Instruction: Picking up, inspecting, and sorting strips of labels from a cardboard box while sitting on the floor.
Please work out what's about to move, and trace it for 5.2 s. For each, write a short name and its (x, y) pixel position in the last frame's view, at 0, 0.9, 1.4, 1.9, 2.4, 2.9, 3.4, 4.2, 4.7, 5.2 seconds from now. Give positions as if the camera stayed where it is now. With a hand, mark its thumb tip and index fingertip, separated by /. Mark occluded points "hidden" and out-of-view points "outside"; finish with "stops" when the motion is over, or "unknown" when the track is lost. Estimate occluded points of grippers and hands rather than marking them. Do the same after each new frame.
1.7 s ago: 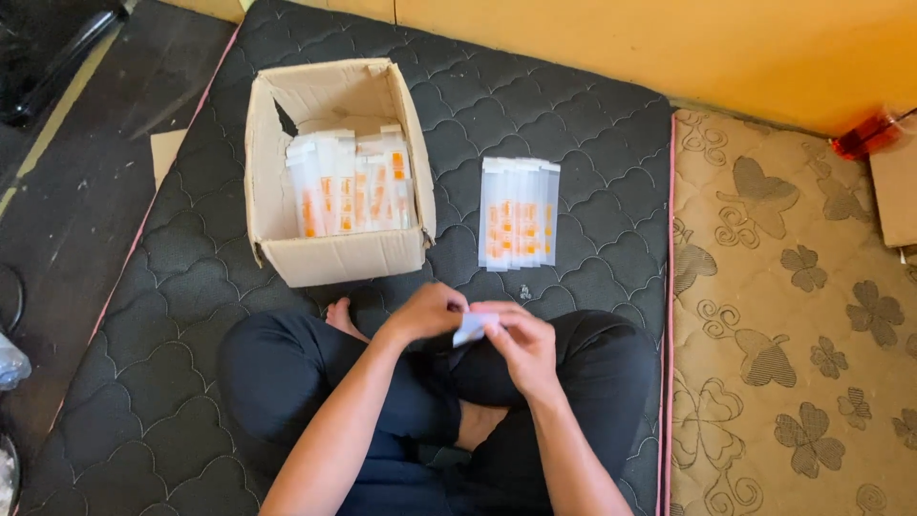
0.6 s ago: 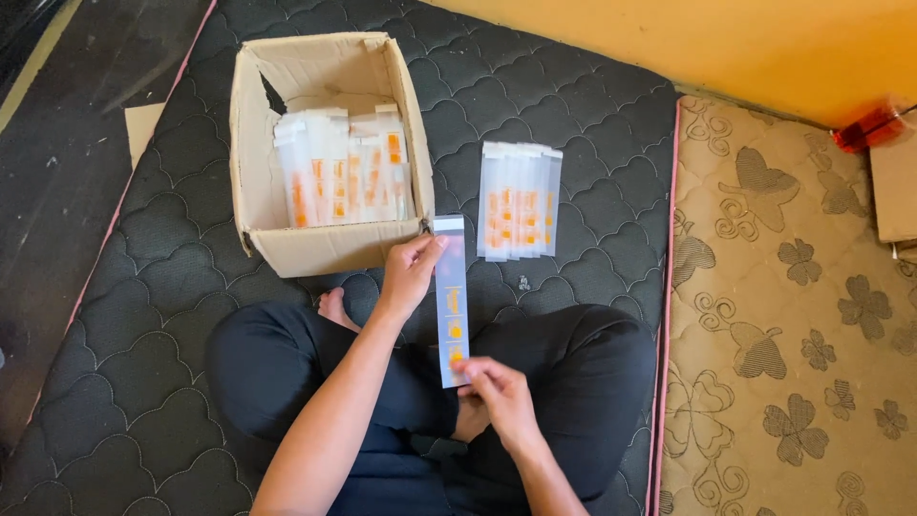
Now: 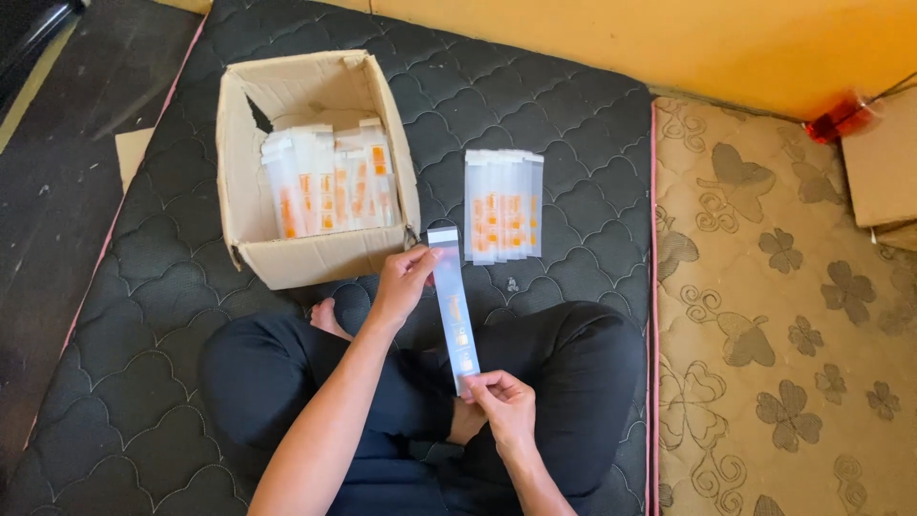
translucent plastic strip with orange print: (454, 310) (460, 307) (509, 201) (507, 195) (502, 205) (510, 209) hidden hidden hidden hidden
translucent plastic strip with orange print: hidden hidden hidden hidden hidden hidden hidden hidden (324, 159) (417, 302)
left hand: (439, 253)/(448, 267) (454, 249)/(464, 249) (505, 139)/(502, 145) (504, 144)/(496, 141) (495, 168)/(489, 164) (527, 152)/(527, 134) (331, 91)/(331, 94) (293, 191)/(299, 186) (294, 126)/(281, 121) (406, 286)/(406, 279)
right hand: (468, 379)/(468, 381) (468, 381)/(461, 381) (524, 278)/(516, 286) (505, 241)/(502, 246) (500, 248)/(504, 254) (493, 252)/(507, 253) (442, 202)/(453, 198) (327, 200)/(339, 198) (331, 161)/(331, 163) (406, 309)/(406, 293)

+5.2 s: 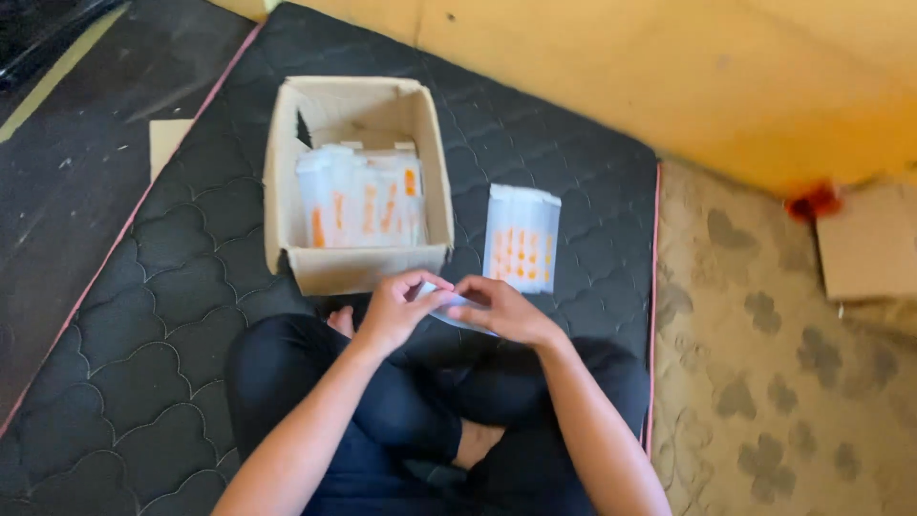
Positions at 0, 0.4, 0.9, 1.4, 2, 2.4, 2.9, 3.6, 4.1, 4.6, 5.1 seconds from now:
translucent plastic strip with orange print: (458, 311) (476, 328) (472, 313) (479, 312) (481, 313) (480, 312) (505, 320) (493, 334) (473, 334) stops
left hand: (451, 294)/(450, 288) (427, 309)/(433, 304) (415, 306)/(422, 298) (421, 307)/(427, 300) (427, 308)/(432, 301) (427, 308)/(433, 301) (457, 347)/(460, 341) (492, 303)/(492, 292) (473, 263)/(472, 266) (473, 268)/(475, 275) (472, 270)/(472, 279)
right hand: (449, 315)/(447, 301) (477, 327)/(478, 322) (527, 319)/(529, 314) (535, 312)/(535, 309) (541, 310)/(536, 308) (540, 308)/(537, 308) (542, 292)/(543, 289) (493, 301)/(493, 299) (462, 359)/(464, 352) (470, 389)/(466, 388) (470, 390)/(467, 390)

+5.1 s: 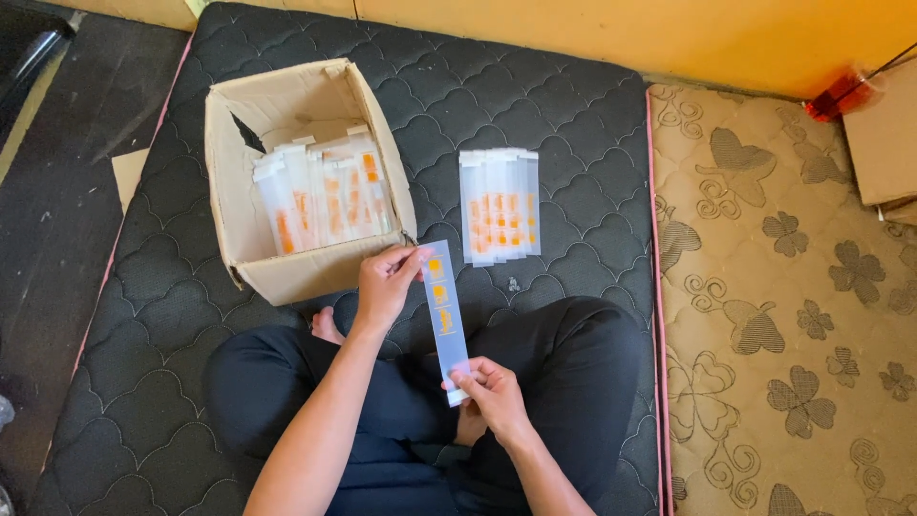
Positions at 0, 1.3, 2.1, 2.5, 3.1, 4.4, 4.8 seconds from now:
translucent plastic strip with orange print: (446, 321) (473, 305) (466, 289) (468, 287) (466, 287) (483, 307) (458, 302)
left hand: (427, 253)/(431, 262) (410, 307)/(410, 311) (391, 296)/(394, 297) (392, 294)/(394, 289) (389, 292)/(391, 283) (460, 305)/(461, 288) (447, 254)/(451, 262)
right hand: (453, 373)/(452, 373) (430, 301)/(434, 315) (512, 282)/(511, 284) (515, 280)/(513, 284) (510, 285)/(511, 284) (482, 286)/(482, 280) (457, 312)/(455, 303)

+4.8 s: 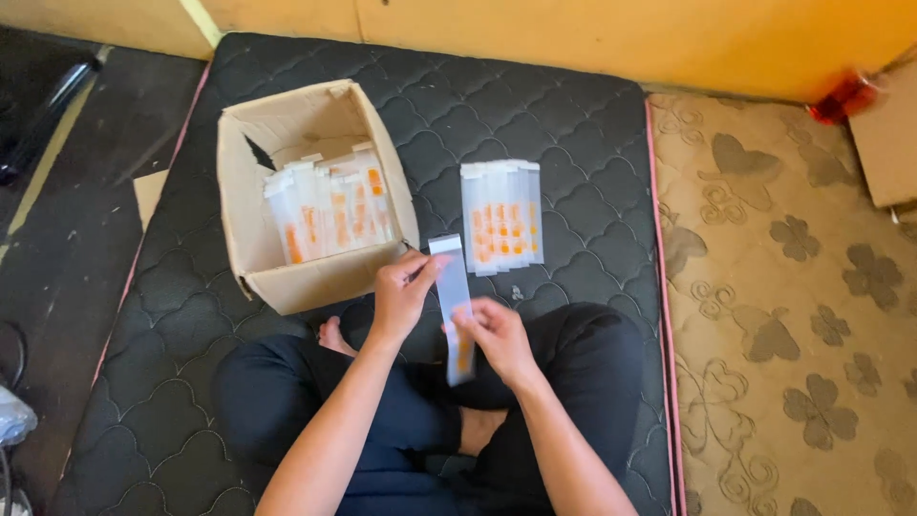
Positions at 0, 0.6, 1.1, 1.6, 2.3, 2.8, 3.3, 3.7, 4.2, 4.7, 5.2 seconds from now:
translucent plastic strip with orange print: (456, 307) (448, 309) (449, 305) (450, 306) (453, 333) (464, 311) (448, 324) (455, 333) (454, 335) (452, 335) (460, 325)
left hand: (444, 259)/(448, 267) (434, 253)/(443, 255) (437, 249)/(446, 257) (436, 251)/(447, 250) (443, 288)/(446, 303) (454, 276)/(455, 267) (439, 247)/(437, 270) (442, 263)/(450, 270) (435, 265)/(449, 265) (439, 266)/(450, 267) (426, 261)/(438, 260)
right hand: (455, 317)/(454, 309) (464, 376)/(462, 367) (464, 376)/(461, 367) (464, 377)/(458, 371) (470, 388)/(464, 385) (499, 267)/(459, 271) (478, 331)/(449, 336) (487, 383)/(465, 396) (485, 383)/(465, 397) (481, 385)/(466, 397) (480, 383)/(489, 383)

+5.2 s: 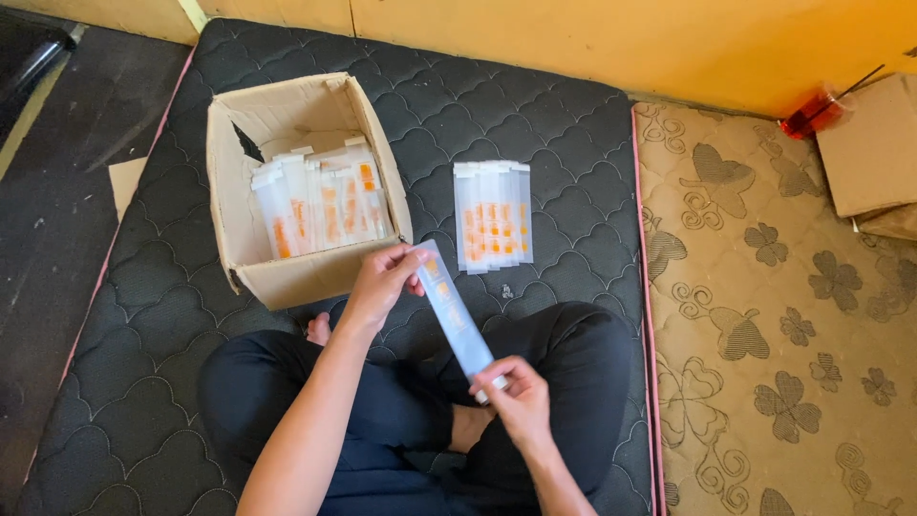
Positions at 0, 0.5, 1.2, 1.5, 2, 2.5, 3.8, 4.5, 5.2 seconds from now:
translucent plastic strip with orange print: (457, 321) (459, 314) (453, 312) (465, 298) (463, 296) (461, 297) (484, 310) (438, 322) (434, 325)
left hand: (425, 257)/(436, 257) (408, 316)/(405, 299) (396, 323)/(395, 323) (389, 311)/(389, 313) (392, 304)/(395, 309) (391, 304)/(393, 308) (441, 346)/(447, 321) (421, 262)/(420, 293) (418, 268)/(427, 275)
right hand: (476, 379)/(484, 379) (480, 325)/(472, 326) (436, 302)/(431, 308) (494, 284)/(487, 284) (501, 281)/(499, 283) (500, 282)/(501, 288) (504, 287)/(502, 285) (438, 341)/(442, 337) (441, 382)/(441, 376)

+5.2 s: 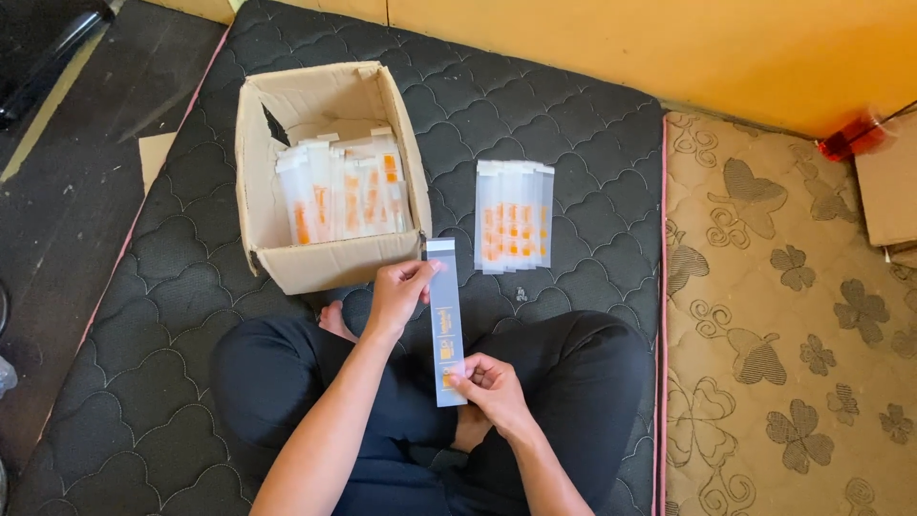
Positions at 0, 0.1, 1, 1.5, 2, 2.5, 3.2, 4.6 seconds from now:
translucent plastic strip with orange print: (447, 322) (447, 323) (444, 324) (449, 315) (490, 328) (464, 311) (443, 300) (459, 320)
left hand: (436, 264)/(444, 271) (438, 265)/(444, 273) (438, 265)/(433, 290) (437, 264)/(440, 277) (440, 322)/(441, 325) (407, 317)/(411, 325) (389, 307)/(394, 312) (414, 334)/(418, 340)
right hand: (449, 380)/(450, 374) (449, 381)/(452, 376) (446, 387)/(449, 382) (461, 373)/(464, 373) (469, 326)/(473, 329) (455, 304)/(458, 317) (517, 291)/(515, 286) (522, 291)/(520, 289)

